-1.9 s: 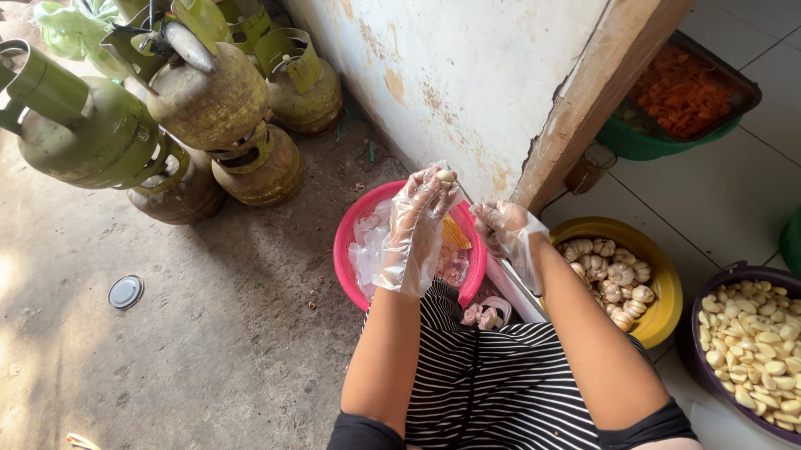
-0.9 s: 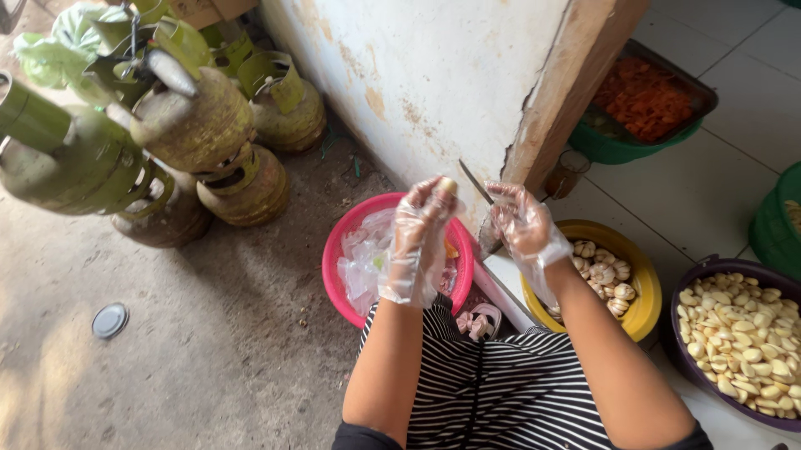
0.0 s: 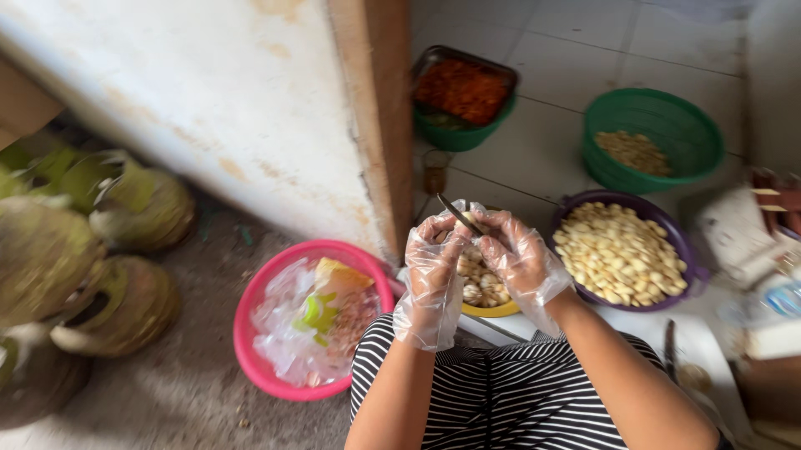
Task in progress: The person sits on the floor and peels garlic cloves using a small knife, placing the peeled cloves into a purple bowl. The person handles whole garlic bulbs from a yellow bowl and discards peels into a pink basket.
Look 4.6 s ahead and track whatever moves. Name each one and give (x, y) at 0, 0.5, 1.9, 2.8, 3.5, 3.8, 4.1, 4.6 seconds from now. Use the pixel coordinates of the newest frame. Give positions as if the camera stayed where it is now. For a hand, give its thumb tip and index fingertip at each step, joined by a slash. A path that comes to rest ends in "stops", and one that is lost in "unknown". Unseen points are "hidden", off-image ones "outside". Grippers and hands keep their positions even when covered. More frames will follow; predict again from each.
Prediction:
small knife with brown handle: (473, 228) (603, 237) outside outside outside outside outside outside
garlic clove: (462, 225) (599, 239) outside outside outside outside outside outside
left hand: (464, 227)/(455, 217) (600, 246)/(596, 231) outside outside outside outside outside outside
right hand: (483, 241)/(474, 220) (609, 255)/(607, 248) outside outside outside outside outside outside

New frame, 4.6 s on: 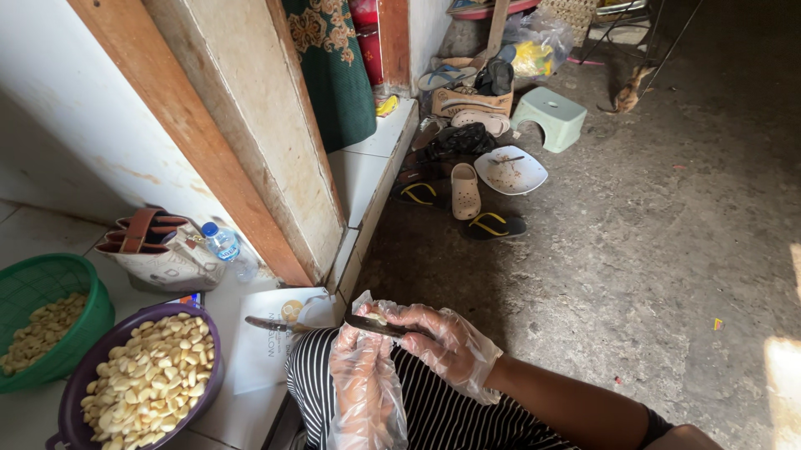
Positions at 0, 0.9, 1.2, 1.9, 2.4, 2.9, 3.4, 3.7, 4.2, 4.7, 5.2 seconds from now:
small knife with brown handle: (394, 331) (385, 335) (380, 333) (370, 335) (369, 333) (363, 334) (365, 331) (368, 335) (375, 328) stops
garlic clove: (376, 319) (361, 322) (358, 320) (353, 323) (353, 321) (350, 323) (357, 325) (359, 325) (360, 329) (362, 332) (365, 325)
left hand: (374, 333)/(368, 315) (367, 340)/(361, 327) (363, 339)/(356, 326) (355, 344)/(351, 329) (363, 340)/(357, 323) (354, 344)/(347, 328) (357, 347)/(343, 325) (366, 340)/(356, 320) (355, 345)/(351, 322) (354, 340)/(354, 320) (347, 341)/(343, 315)
right hand: (408, 337)/(394, 319) (401, 342)/(382, 320) (393, 341)/(380, 321) (383, 343)/(371, 328) (383, 341)/(370, 328) (379, 342)/(366, 328) (381, 340)/(367, 326) (384, 342)/(368, 331) (391, 335)/(377, 324) (398, 330)/(384, 319) (398, 329)/(381, 321)

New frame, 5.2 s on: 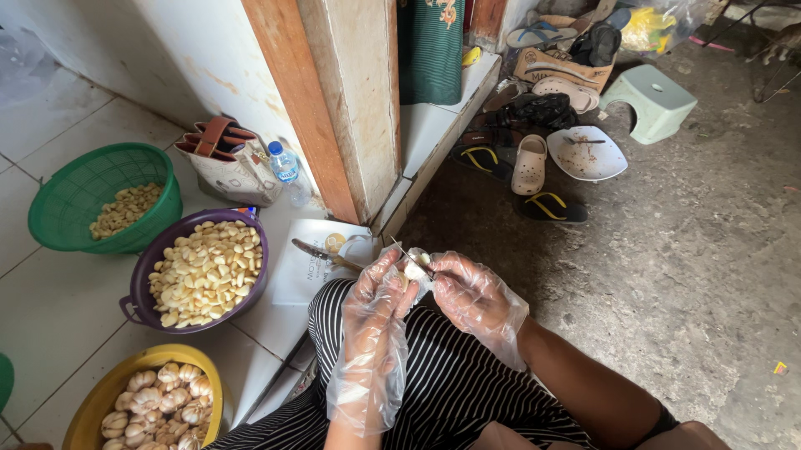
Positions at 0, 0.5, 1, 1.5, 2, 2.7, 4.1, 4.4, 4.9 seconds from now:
small knife with brown handle: (425, 271) (413, 279) (378, 303) (374, 308) (378, 302) (394, 281) (406, 279) (391, 278) (337, 342)
garlic clove: (414, 269) (401, 272) (343, 279) (345, 283) (349, 275) (357, 276) (380, 287) (375, 287) (255, 422)
left hand: (395, 280)/(394, 255) (386, 284)/(385, 268) (323, 289)/(341, 264) (332, 285)/(351, 282) (336, 287)/(345, 276) (360, 288)/(353, 281) (364, 276)/(380, 251) (359, 277)/(373, 257) (239, 435)/(229, 393)
right hand: (445, 282)/(429, 271) (428, 288)/(416, 278) (394, 317)/(384, 305) (386, 319)/(377, 301) (392, 314)/(376, 292) (404, 290)/(387, 280) (403, 297)/(398, 282) (388, 289)/(380, 268) (310, 343)/(310, 340)

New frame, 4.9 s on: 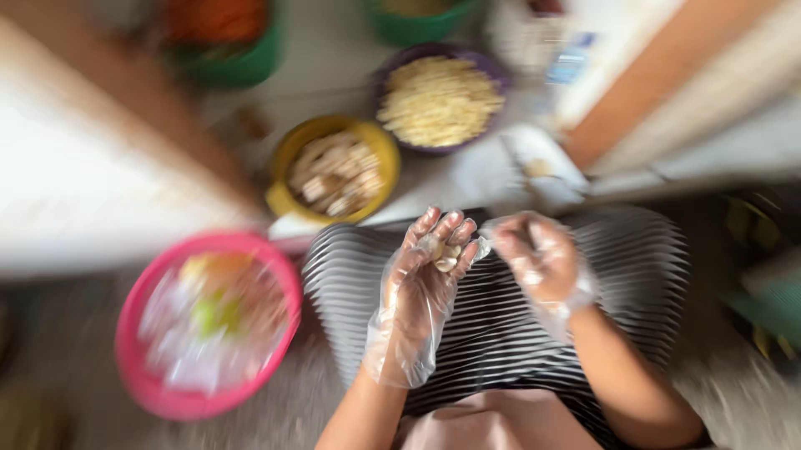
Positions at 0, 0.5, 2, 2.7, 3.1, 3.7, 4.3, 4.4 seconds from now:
small knife with brown handle: (528, 261) (446, 258) hidden (442, 166) (403, 158) (427, 171) (437, 165) (437, 163)
garlic clove: (437, 250) (237, 376) hidden hidden (381, 183) (398, 177) (411, 164) (418, 157)
left hand: (427, 247)/(434, 214) (209, 381)/(246, 370) (431, 140)/(428, 109) (345, 170)/(340, 156) (388, 187)/(373, 163) (400, 186)/(393, 170) (403, 169)/(409, 161) (412, 170)/(415, 162)
right hand: (502, 240)/(502, 238) (431, 276)/(431, 272) (475, 150)/(471, 149) (424, 176)/(421, 179) (403, 187)/(395, 171) (411, 190)/(410, 176) (424, 186)/(426, 174) (426, 186)/(426, 173)

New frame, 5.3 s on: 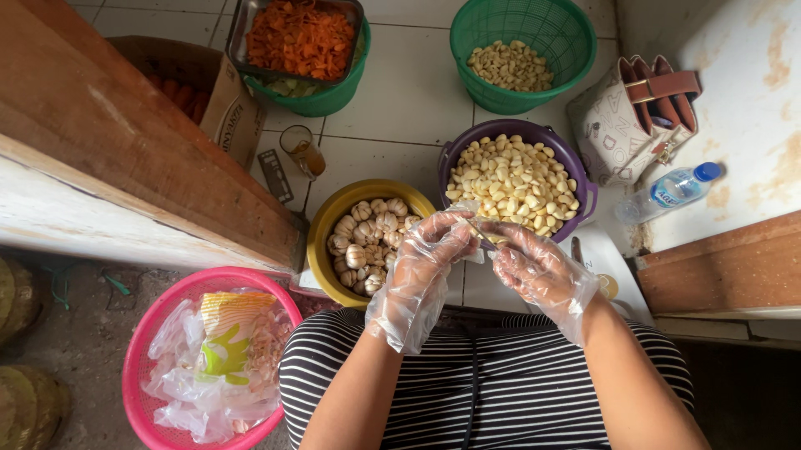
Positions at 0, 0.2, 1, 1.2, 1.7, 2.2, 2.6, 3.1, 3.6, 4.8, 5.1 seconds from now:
small knife with brown handle: (493, 245) (494, 247) (508, 249) (507, 237) (508, 237) (516, 229) (497, 243) (494, 243) (489, 239) (511, 241) (505, 236)
left hand: (465, 233)/(473, 220) (468, 231)/(471, 221) (472, 228)/(473, 227) (482, 224)/(481, 217) (485, 228)/(493, 221) (475, 220)/(489, 217) (469, 222)/(480, 215) (473, 224)/(479, 221) (471, 233)/(475, 234) (476, 228)/(484, 221) (478, 233)/(479, 223)
right hand: (501, 254)/(482, 231) (501, 255)/(482, 233) (520, 246)/(489, 242) (512, 246)/(497, 230) (516, 244)/(497, 230) (520, 234)/(508, 229) (502, 257)/(492, 221) (498, 256)/(490, 223) (499, 252)/(491, 231) (524, 239)/(500, 241) (516, 242)/(501, 238)

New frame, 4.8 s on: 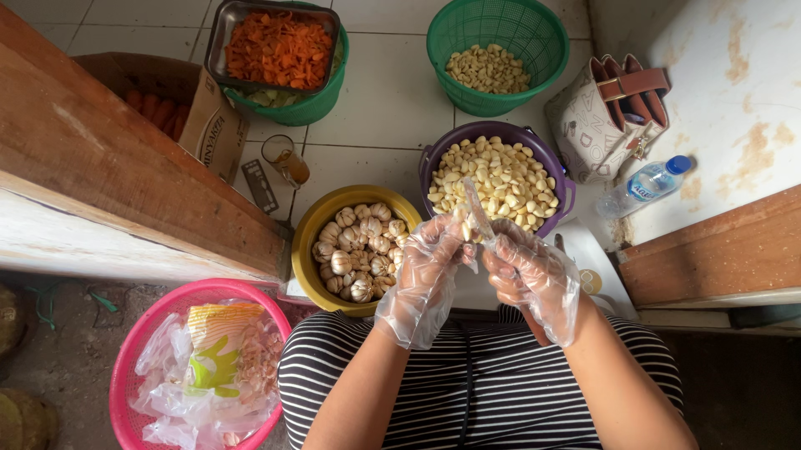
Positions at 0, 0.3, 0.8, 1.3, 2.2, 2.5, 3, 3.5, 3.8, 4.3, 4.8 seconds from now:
small knife with brown handle: (493, 243) (488, 238) (479, 241) (482, 241) (492, 242) (529, 238) (556, 224) (556, 235) (510, 232) (442, 263) (417, 271)
scrap of garlic peel: hidden hidden hidden hidden hidden (503, 200) (536, 185) (534, 196) (485, 208) (399, 219) hidden
left hand: (459, 231)/(466, 224) (461, 235)/(462, 226) (452, 232)/(457, 223) (451, 235)/(453, 232) (460, 237)/(468, 224) (455, 233)/(459, 214) (478, 221)/(478, 219) (500, 201)/(510, 193) (466, 202)/(482, 199) (391, 229)/(399, 218) (218, 342)/(221, 334)
right hand: (505, 240)/(482, 243) (498, 243)/(484, 240) (489, 247)/(474, 228) (490, 244)/(473, 234) (503, 244)/(481, 232) (531, 227)/(513, 208) (558, 211)/(550, 199) (553, 221)/(544, 210) (511, 233)/(496, 218) (433, 250)/(425, 251) (406, 263)/(389, 256)

